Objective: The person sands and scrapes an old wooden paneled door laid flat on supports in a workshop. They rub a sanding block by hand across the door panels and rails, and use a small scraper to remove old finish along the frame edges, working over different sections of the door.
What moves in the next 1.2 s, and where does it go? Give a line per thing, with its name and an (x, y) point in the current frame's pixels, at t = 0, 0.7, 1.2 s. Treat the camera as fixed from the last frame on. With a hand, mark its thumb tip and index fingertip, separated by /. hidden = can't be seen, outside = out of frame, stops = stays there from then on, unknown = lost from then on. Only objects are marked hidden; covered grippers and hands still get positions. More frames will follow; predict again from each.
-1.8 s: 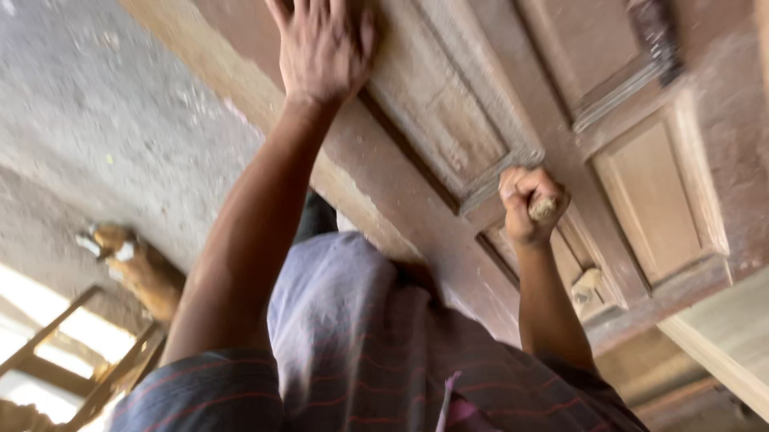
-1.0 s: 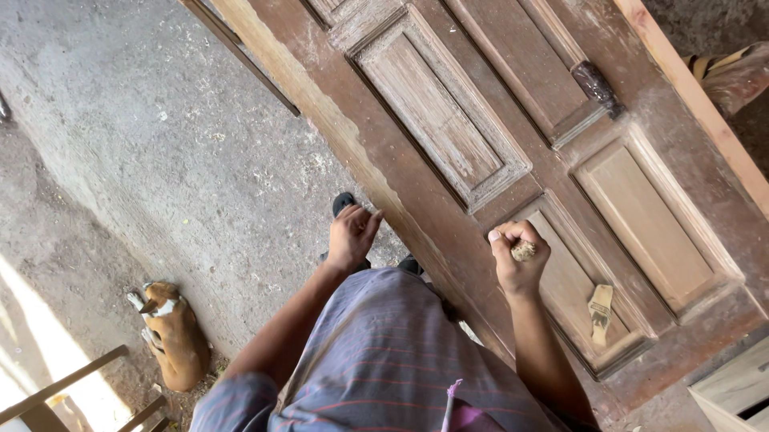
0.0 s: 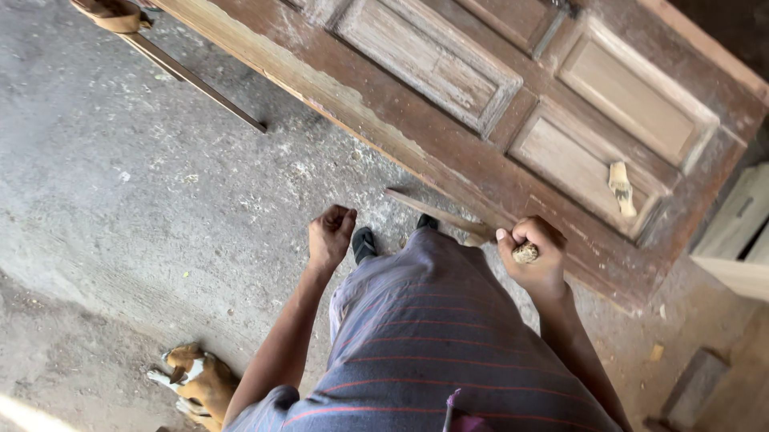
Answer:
wooden-handled scraper: (525, 253) (528, 304) (559, 223)
left hand: (352, 213)/(351, 221) (400, 240)/(398, 241) (396, 204)/(396, 203)
right hand: (507, 230)/(525, 243) (514, 277)/(527, 294) (532, 209)/(547, 222)

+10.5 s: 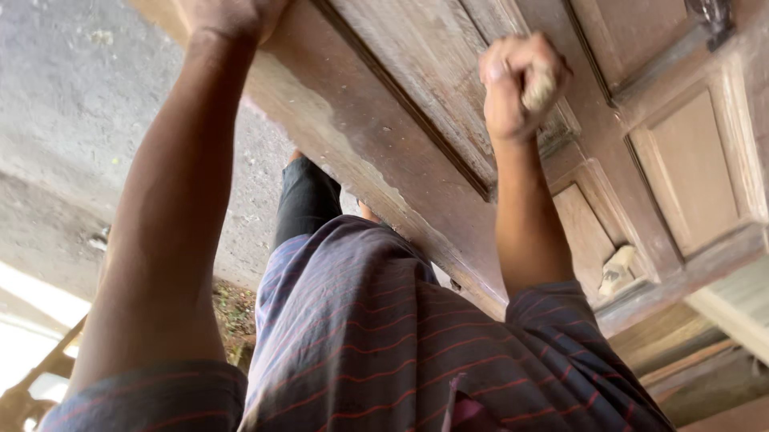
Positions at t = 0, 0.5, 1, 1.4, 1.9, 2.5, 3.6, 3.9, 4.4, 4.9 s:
wooden-handled scraper: (537, 86) (557, 194) (549, 183) (473, 225) (455, 266) (481, 198) (508, 214) (508, 213) (501, 205) (517, 202)
right hand: (515, 87)/(521, 96) (508, 150)/(518, 163) (509, 164)/(529, 173) (479, 201)/(492, 206) (464, 218)/(474, 223) (486, 171)/(486, 173) (501, 171)/(499, 173) (503, 177)/(498, 178) (503, 177)/(503, 176) (504, 172)/(499, 171)

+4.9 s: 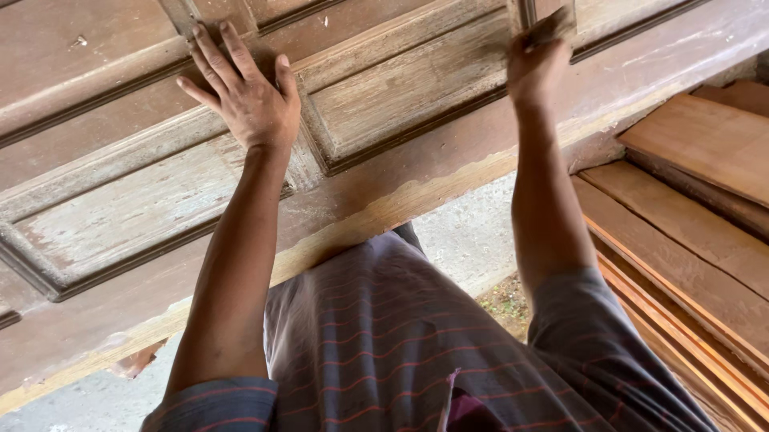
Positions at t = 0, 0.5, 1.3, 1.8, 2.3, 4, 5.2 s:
wooden-handled scraper: (544, 30) (543, 16) (537, 29) (493, 44) (413, 55) (466, 18) (593, 72)
left hand: (281, 48)/(213, 11) (282, 44)/(212, 9) (287, 50)/(218, 15) (286, 53)/(221, 22) (284, 47)/(216, 13) (282, 40)/(210, 3) (269, 133)/(252, 115)
right hand: (508, 33)/(504, 39) (496, 18)/(497, 26) (488, 28)/(490, 33) (487, 14)/(483, 26) outside/(443, 27) outside/(437, 5) (574, 72)/(575, 70)

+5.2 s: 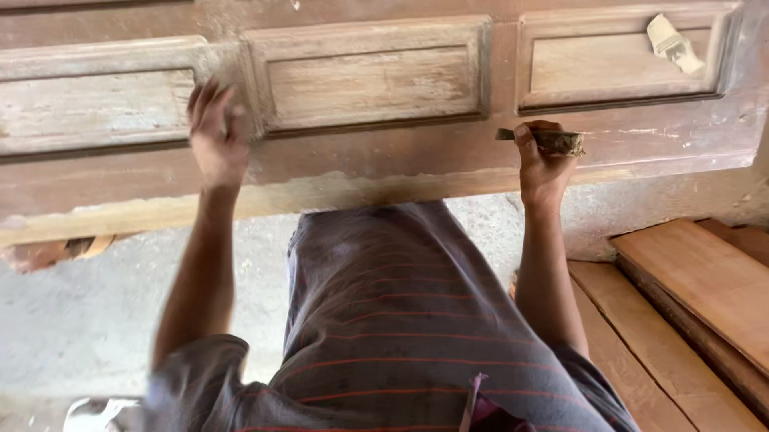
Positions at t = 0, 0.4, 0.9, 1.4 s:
wooden-handled scraper: (547, 140) (558, 126) outside outside
left hand: (234, 96)/(223, 75) (231, 224)/(247, 241) (239, 339)/(231, 307) (303, 87)/(274, 59)
right hand: (529, 135)/(532, 135) (540, 125)/(545, 121) (726, 190)/(749, 176) outside

